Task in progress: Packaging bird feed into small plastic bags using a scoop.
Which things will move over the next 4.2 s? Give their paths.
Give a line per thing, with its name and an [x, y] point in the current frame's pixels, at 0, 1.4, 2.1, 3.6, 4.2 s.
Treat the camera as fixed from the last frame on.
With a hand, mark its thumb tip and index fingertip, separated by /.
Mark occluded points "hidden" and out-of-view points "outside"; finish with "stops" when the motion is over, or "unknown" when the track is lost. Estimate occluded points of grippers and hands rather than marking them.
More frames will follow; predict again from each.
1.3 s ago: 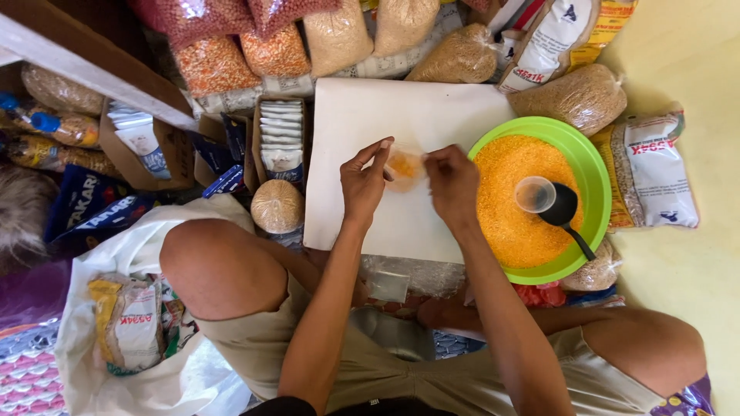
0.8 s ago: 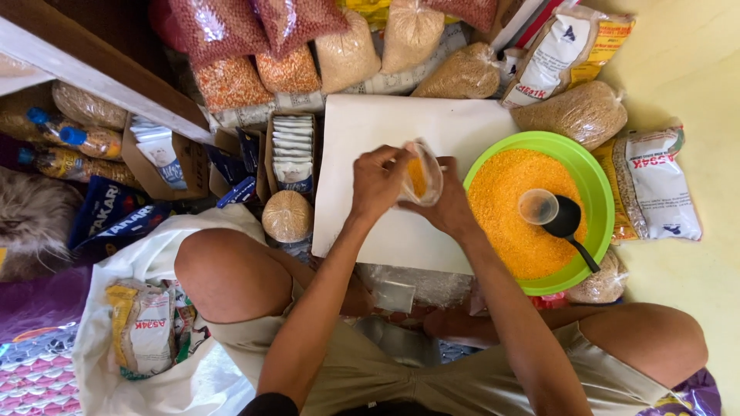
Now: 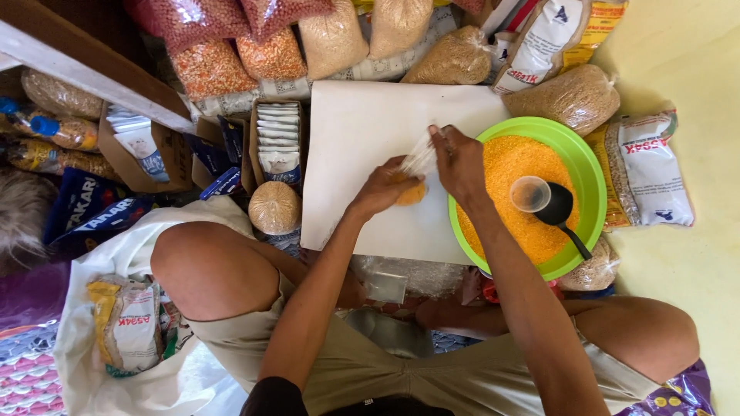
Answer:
small clear plastic bag of orange feed: [413, 180] [401, 178] [400, 185] [393, 177] [392, 170]
left hand: [424, 183]/[415, 163] [400, 167]/[405, 166] [397, 171]/[399, 176] [394, 163]/[394, 164] [389, 160]/[391, 165]
right hand: [429, 131]/[437, 153] [418, 147]/[413, 156] [410, 176]/[410, 172] [400, 164]/[394, 173] [393, 166]/[394, 161]

